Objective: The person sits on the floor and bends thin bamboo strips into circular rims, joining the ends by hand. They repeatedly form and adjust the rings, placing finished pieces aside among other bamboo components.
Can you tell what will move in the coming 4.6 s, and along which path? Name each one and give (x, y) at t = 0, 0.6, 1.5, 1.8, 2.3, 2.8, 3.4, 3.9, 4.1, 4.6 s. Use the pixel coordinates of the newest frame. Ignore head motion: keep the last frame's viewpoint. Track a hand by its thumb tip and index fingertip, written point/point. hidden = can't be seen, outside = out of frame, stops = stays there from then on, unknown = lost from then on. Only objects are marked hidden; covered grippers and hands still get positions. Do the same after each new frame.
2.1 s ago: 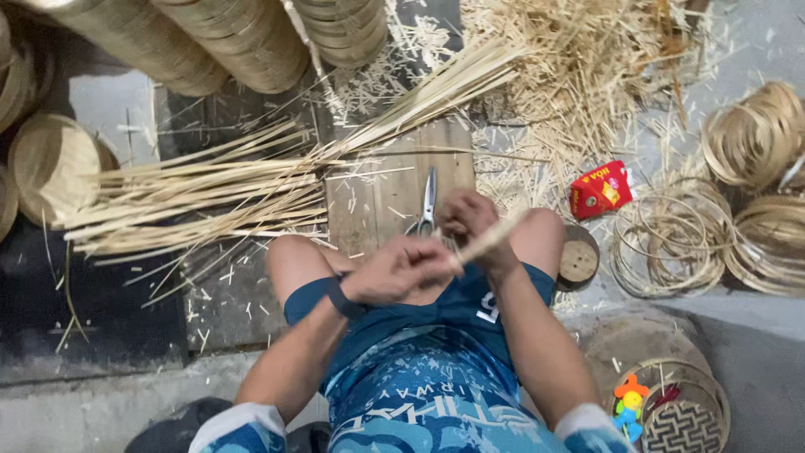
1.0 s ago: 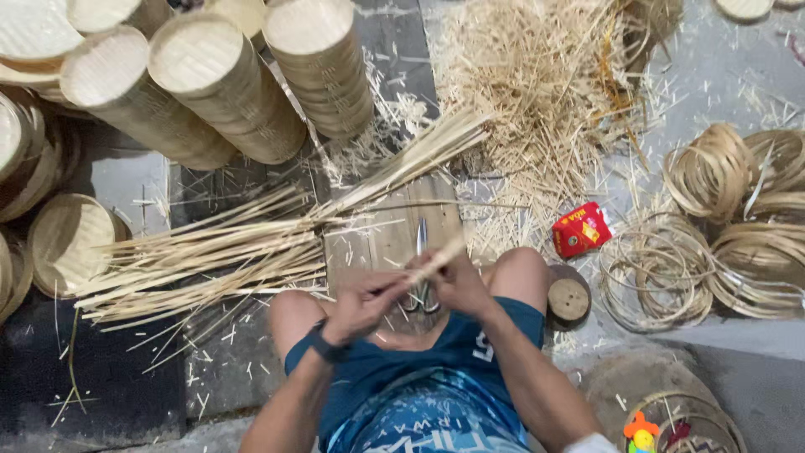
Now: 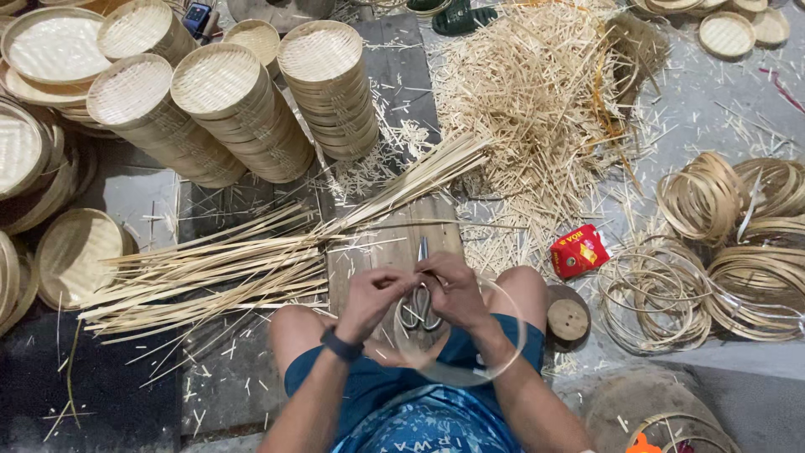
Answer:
bamboo strip ring: (459, 330) (425, 287) (386, 317) (399, 324) (454, 306) (456, 330) (407, 257) (377, 256) (430, 277) (441, 372)
left hand: (414, 287)/(417, 282) (398, 268)/(401, 263) (413, 267)/(414, 276) (409, 268)/(411, 280) (427, 306)/(425, 300) (425, 323)/(427, 316) (445, 315)/(441, 307) (411, 291)/(411, 284) (420, 288)/(425, 281) (398, 267)/(406, 312)
right hand: (420, 279)/(418, 274) (416, 279)/(415, 261) (425, 271)/(426, 265) (421, 283)/(421, 274) (452, 303)/(448, 319) (434, 344)/(444, 363) (478, 308)/(476, 320) (495, 294)/(497, 276) (444, 302)/(442, 275) (408, 321)/(411, 313)

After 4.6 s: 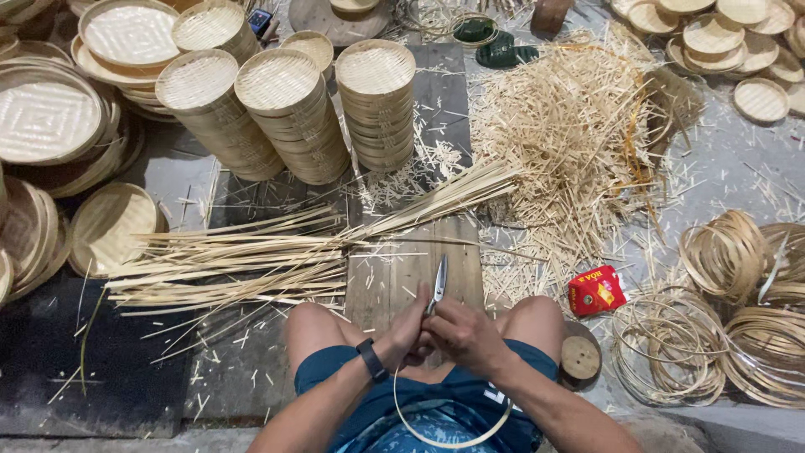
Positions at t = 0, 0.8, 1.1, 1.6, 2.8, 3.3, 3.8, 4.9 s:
bamboo strip ring: (453, 393) (446, 320) (442, 289) (432, 290) hidden hidden hidden hidden
bamboo rim strip: hidden hidden hidden hidden hidden (347, 328) (454, 328) (437, 403)
left hand: (420, 284)/(422, 329) (412, 264)/(399, 285) (393, 248)/(392, 271) (382, 249)/(382, 271) (324, 270)/(324, 267) (396, 313)/(397, 305) (312, 317)/(310, 316) (401, 314)/(402, 325)
right hand: (426, 337)/(430, 329) (475, 264)/(467, 284) (499, 254)/(473, 269) (476, 262)/(464, 265) (488, 327)/(480, 333) (482, 281)/(477, 276) (603, 292)/(610, 274) (479, 320)/(477, 313)

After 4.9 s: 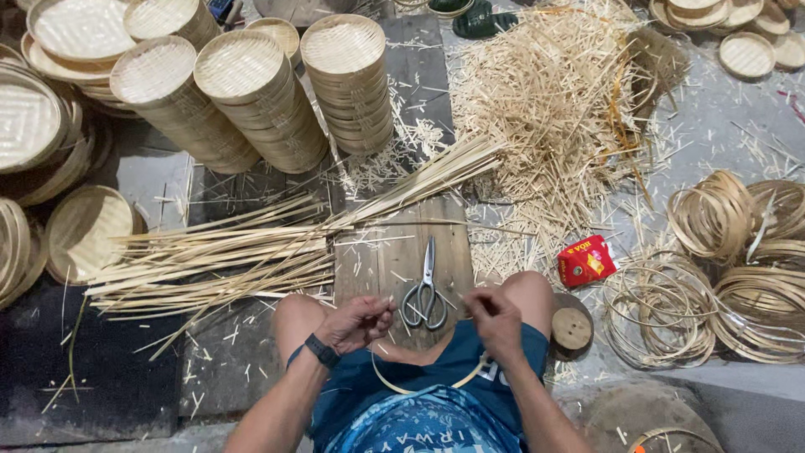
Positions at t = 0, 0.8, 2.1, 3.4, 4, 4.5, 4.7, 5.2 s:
bamboo rim strip: (428, 388) (416, 382) (348, 310) (346, 322) (387, 206) (376, 225) (374, 228) (369, 232)
thin bamboo binding strip: hidden hidden hidden (452, 180) (441, 174) (443, 187) (453, 179) (427, 177)
left hand: (388, 302)/(389, 313) (423, 355)/(421, 363) (307, 316)/(316, 320) (309, 328)/(320, 333) (398, 238)/(401, 232) (402, 265)/(402, 261) (400, 267)/(399, 263) (386, 265)/(389, 266)
right hand: (467, 303)/(465, 296) (433, 358)/(433, 350) (444, 178)/(446, 178) (511, 152)/(505, 153) (417, 242)/(416, 240) (418, 265)/(416, 263) (416, 268)/(414, 267) (423, 265)/(420, 267)

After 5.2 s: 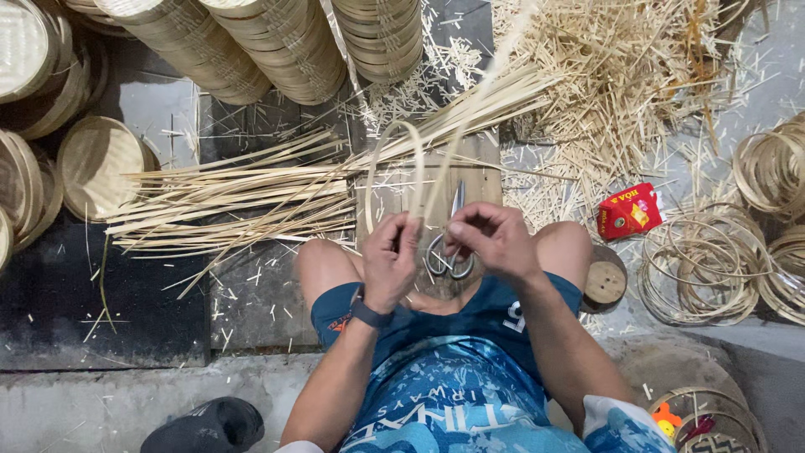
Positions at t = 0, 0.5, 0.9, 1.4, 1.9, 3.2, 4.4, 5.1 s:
bamboo rim strip: (394, 182) (324, 174) (389, 171) (396, 177) (398, 178) (101, 276) (424, 193) (425, 207)
thin bamboo binding strip: (468, 113) (358, 111) (500, 112) (522, 106) (499, 109) (38, 276) (426, 231) (423, 237)
left hand: (414, 223)/(416, 223) (335, 209)/(345, 212) (412, 225)/(414, 222) (425, 235)/(422, 228) (426, 237)/(423, 229) (116, 303)/(143, 308) (398, 236)/(410, 234) (410, 243)/(420, 240)
right hand: (457, 224)/(453, 225) (714, 189)/(709, 182) (443, 231)/(442, 222) (439, 230)/(441, 230) (439, 232)/(441, 233) (553, 166)/(561, 168) (446, 238)/(444, 231) (432, 243)/(430, 237)

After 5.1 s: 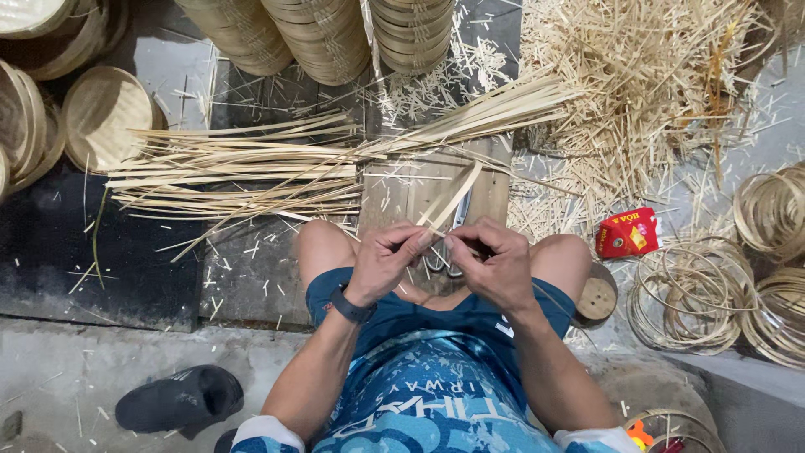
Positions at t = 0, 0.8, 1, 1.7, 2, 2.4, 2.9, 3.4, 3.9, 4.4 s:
bamboo rim strip: (445, 204) (468, 222) (445, 215) (514, 266) (444, 216) (436, 200) (418, 182) (452, 221) (425, 235) (431, 282)
thin bamboo binding strip: (440, 234) (439, 227) (439, 211) (444, 237) (401, 204) (417, 208) (399, 201) (349, 302) (434, 281) (419, 274)
left hand: (426, 238)/(435, 236) (441, 248)/(447, 240) (443, 245)/(443, 244) (464, 273)/(474, 274) (431, 250)/(441, 244) (407, 219)/(416, 219) (418, 227)/(425, 222) (402, 210)/(403, 201) (427, 205)/(428, 202) (437, 226)/(439, 219)
right hand: (450, 241)/(448, 235) (461, 226)/(466, 213) (454, 224)/(456, 211) (431, 215)/(426, 213) (449, 250)/(447, 238) (449, 232)/(442, 225) (434, 226)/(432, 212) (428, 260)/(426, 256) (444, 214)/(441, 206) (448, 196)/(448, 197)

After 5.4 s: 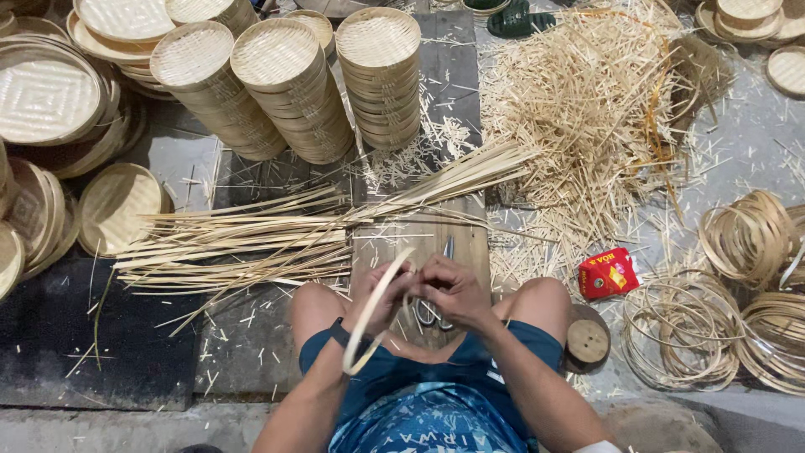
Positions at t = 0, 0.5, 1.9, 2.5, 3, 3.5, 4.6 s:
bamboo rim strip: (377, 311) (411, 337) (444, 342) (418, 251) (419, 245) (471, 278) (469, 316)
thin bamboo binding strip: (405, 308) (379, 352) (426, 352) (515, 355) (544, 356) (580, 357) (445, 259)
left hand: (408, 276)/(413, 269) (410, 277)/(407, 289) (419, 335)/(420, 326) (443, 309)/(446, 303) (442, 291)/(440, 290) (417, 237)/(429, 238) (436, 210)/(448, 257)
right hand: (413, 287)/(417, 281) (420, 282)/(423, 272) (425, 368)/(440, 380) (502, 321)/(500, 341) (446, 389)/(447, 385) (524, 230)/(516, 225) (450, 248)/(442, 241)

